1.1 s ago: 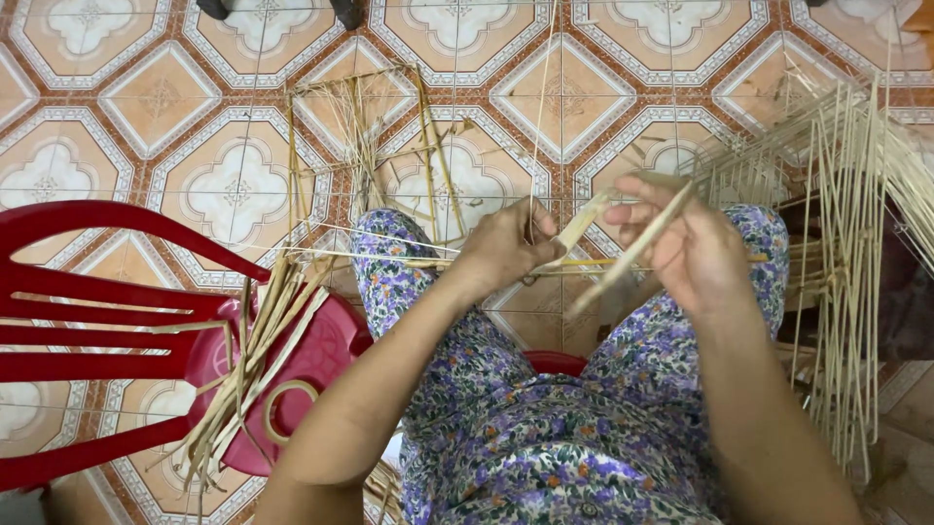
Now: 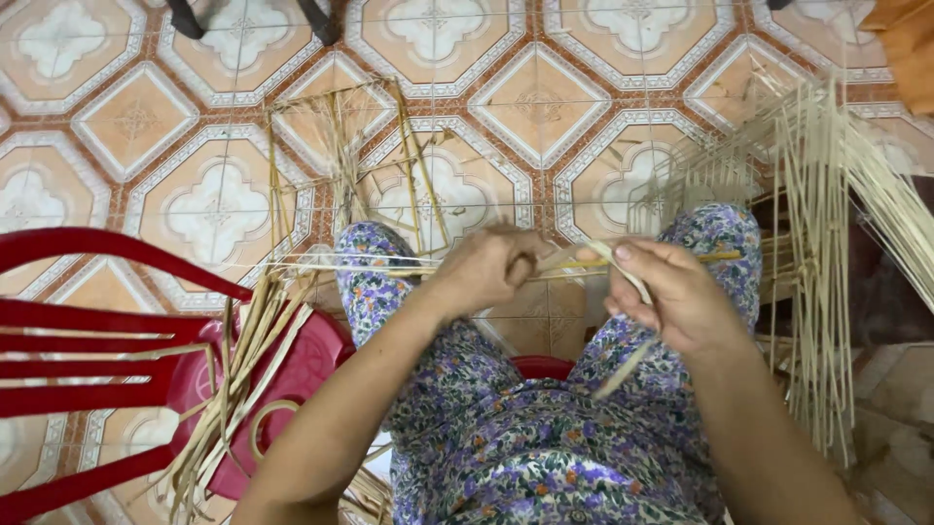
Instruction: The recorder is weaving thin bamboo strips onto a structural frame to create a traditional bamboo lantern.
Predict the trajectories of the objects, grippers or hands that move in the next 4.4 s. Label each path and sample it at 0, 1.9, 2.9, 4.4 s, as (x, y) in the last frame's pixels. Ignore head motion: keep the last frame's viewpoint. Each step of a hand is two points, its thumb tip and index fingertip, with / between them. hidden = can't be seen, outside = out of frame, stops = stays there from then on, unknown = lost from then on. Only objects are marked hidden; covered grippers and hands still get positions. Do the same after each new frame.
flat pale binding strip: (636, 289) (544, 278) (540, 263) (540, 263)
left hand: (522, 265)/(549, 254) (507, 262)/(496, 276) (546, 221)/(547, 210) (510, 206)/(538, 224)

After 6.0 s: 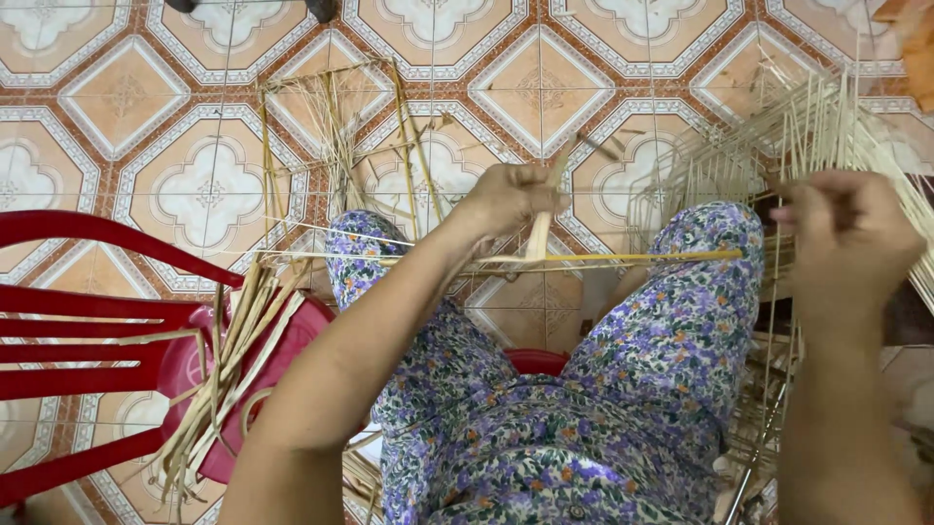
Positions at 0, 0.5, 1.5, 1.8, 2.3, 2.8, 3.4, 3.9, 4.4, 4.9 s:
flat pale binding strip: (555, 178) (694, 152) (602, 184) (587, 236) (568, 307) (600, 211) (625, 227) (588, 272) (644, 318) (597, 237)
thin white bamboo strip: hidden (659, 241) (635, 246) (635, 239) (628, 246) (630, 242) (630, 249) (637, 242) (638, 245) (642, 251)
left hand: (567, 208)/(563, 195) (668, 207)/(679, 205) (542, 263)/(545, 237) (530, 265)/(536, 256) (542, 271)/(537, 273) (541, 275)/(550, 258) (538, 262)/(550, 247) (552, 259)/(553, 251) (568, 273)/(572, 252) (578, 250)/(565, 248)
right hand: (806, 190)/(805, 187) (580, 242)/(586, 243) (574, 235)/(575, 233) (576, 240)/(576, 233) (558, 314)/(554, 289) (601, 212)/(605, 207) (584, 222)/(585, 219) (565, 270)/(573, 241) (609, 268)/(589, 288) (591, 282)/(595, 248)

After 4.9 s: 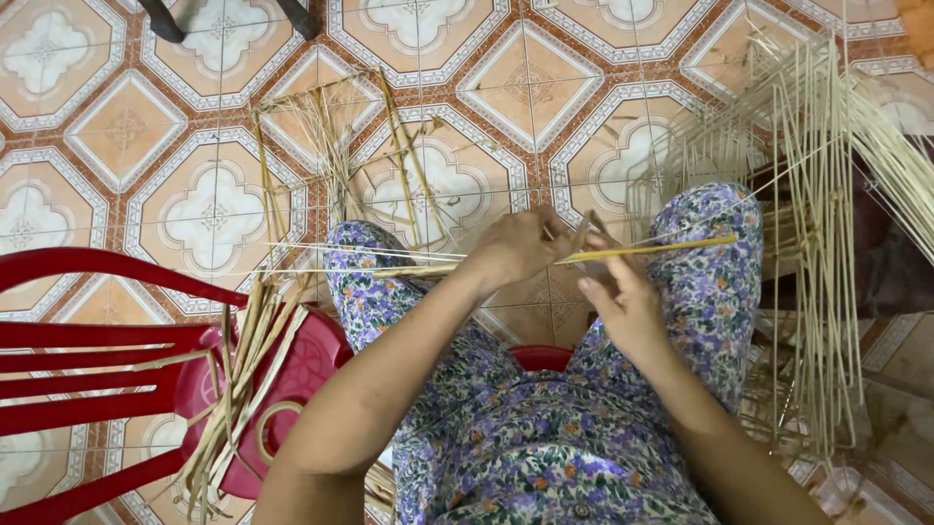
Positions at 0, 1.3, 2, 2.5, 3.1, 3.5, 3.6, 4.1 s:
flat pale binding strip: (587, 233) (624, 306) (585, 239) (609, 298) (597, 216) (593, 251) (586, 243) (670, 307)
thin white bamboo strip: (635, 244) (576, 188) (506, 131) (536, 138) hidden hidden hidden hidden
left hand: (569, 248)/(558, 247) (566, 224)/(570, 235) (572, 243)/(560, 232) (573, 243)/(549, 217) (582, 250)/(577, 241) (577, 248)/(571, 258) (573, 242)/(565, 264) (581, 262)/(601, 239)
right hand: (586, 279)/(588, 245) (624, 302)/(601, 315) (627, 264)/(601, 260) (609, 279)/(594, 278) (645, 199)/(602, 201) (606, 272)/(601, 246) (589, 269)/(588, 245) (638, 269)/(620, 276)

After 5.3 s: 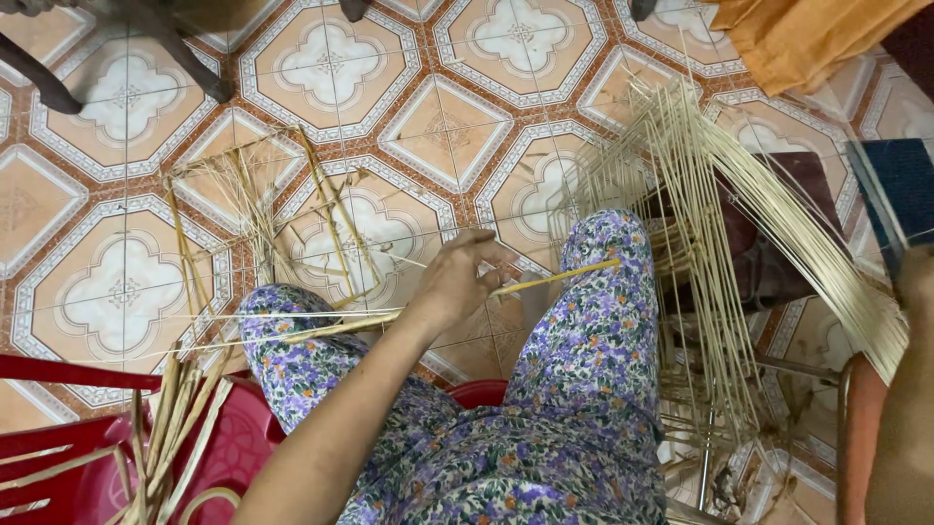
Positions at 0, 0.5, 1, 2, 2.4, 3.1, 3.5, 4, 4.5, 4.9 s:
flat pale binding strip: (504, 303) (495, 311) (491, 333) (497, 207) (532, 186) (505, 191) (498, 198) (493, 238) (505, 296) (558, 314)
thin white bamboo strip: hidden hidden hidden (605, 262) (587, 271) (593, 272) (586, 270) stops
left hand: (508, 279)/(504, 253) (521, 289)/(513, 296) (520, 295)/(518, 292) (512, 282)/(511, 270) (510, 276)/(508, 270) (510, 270)/(504, 262) (511, 268)/(504, 261) (504, 263)/(490, 245) (499, 287)/(504, 285) (498, 291)/(508, 279)

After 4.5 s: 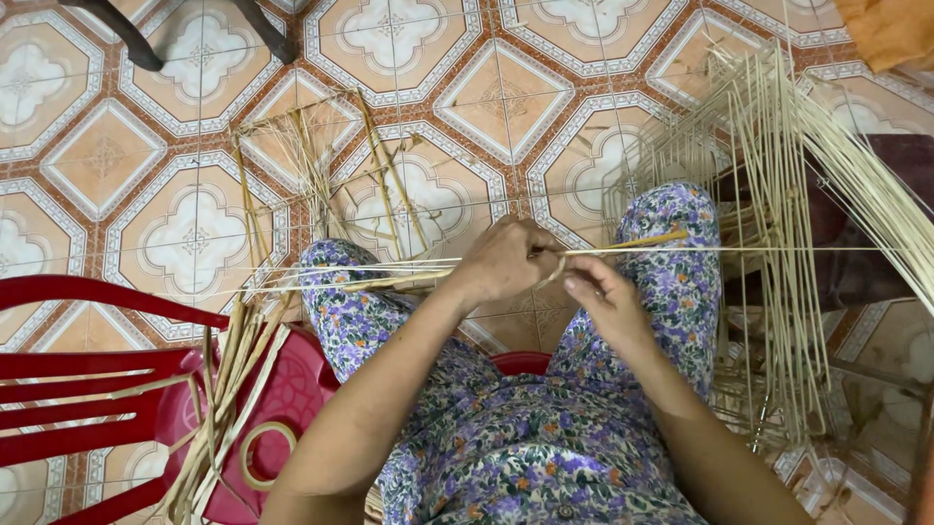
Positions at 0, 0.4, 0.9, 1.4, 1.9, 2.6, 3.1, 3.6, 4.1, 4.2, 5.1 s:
flat pale binding strip: (555, 271) (607, 294) (585, 314) (629, 275) (574, 237) (612, 276) (617, 232) (605, 207) (598, 271) (619, 263) (592, 208)
left hand: (551, 260)/(555, 260) (550, 264)/(560, 253) (558, 257)/(562, 244) (571, 259)/(568, 247) (564, 243)/(565, 253) (602, 248)/(602, 240) (569, 232)/(576, 190) (586, 246)/(573, 241) (573, 256)/(581, 258) (571, 260)/(592, 245) (585, 252)/(584, 258)
right hand: (568, 281)/(563, 266) (604, 281)/(593, 288) (575, 274)/(563, 272) (621, 246)/(595, 250) (584, 274)/(586, 242) (633, 294)/(631, 279) (634, 225)/(633, 218) (613, 207)/(613, 193) (608, 283)/(603, 276) (636, 266)/(622, 276) outside

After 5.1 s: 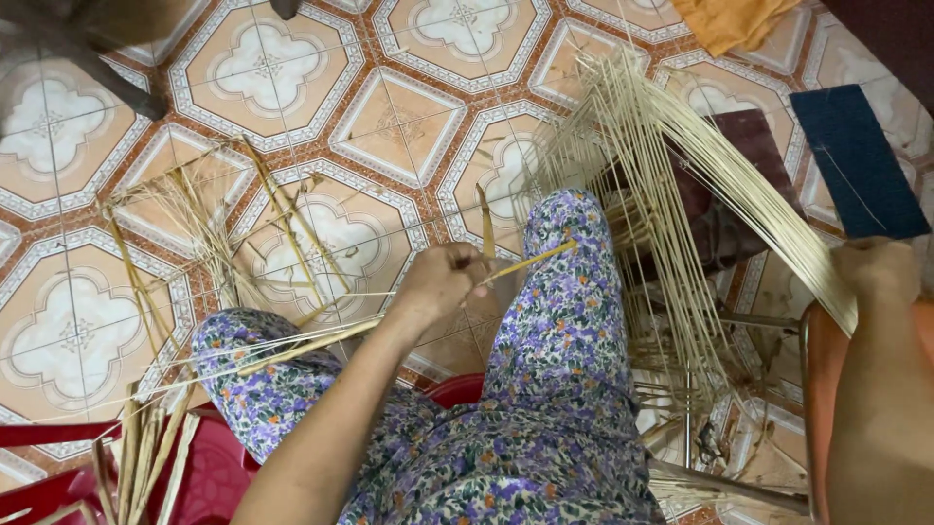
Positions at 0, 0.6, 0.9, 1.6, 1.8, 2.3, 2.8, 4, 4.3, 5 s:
flat pale binding strip: (486, 222) (485, 273) (486, 270) (487, 265) (488, 263) (488, 263) (488, 263) (488, 263) (491, 255) (498, 239)
thin white bamboo strip: hidden (884, 158) (884, 127) outside (606, 217) (519, 306) (488, 399) (527, 264) (559, 262) (627, 258)
left hand: (487, 266)/(489, 270) (498, 270)/(507, 265) (497, 268)/(494, 263) (497, 272)/(506, 261) (476, 236)/(482, 215) (434, 210)/(458, 234) (430, 216)/(466, 220) (380, 206)/(416, 220) (500, 264)/(506, 253) (494, 270)/(486, 277)
right hand: (841, 250)/(851, 249) (895, 187)/(889, 200) unknown

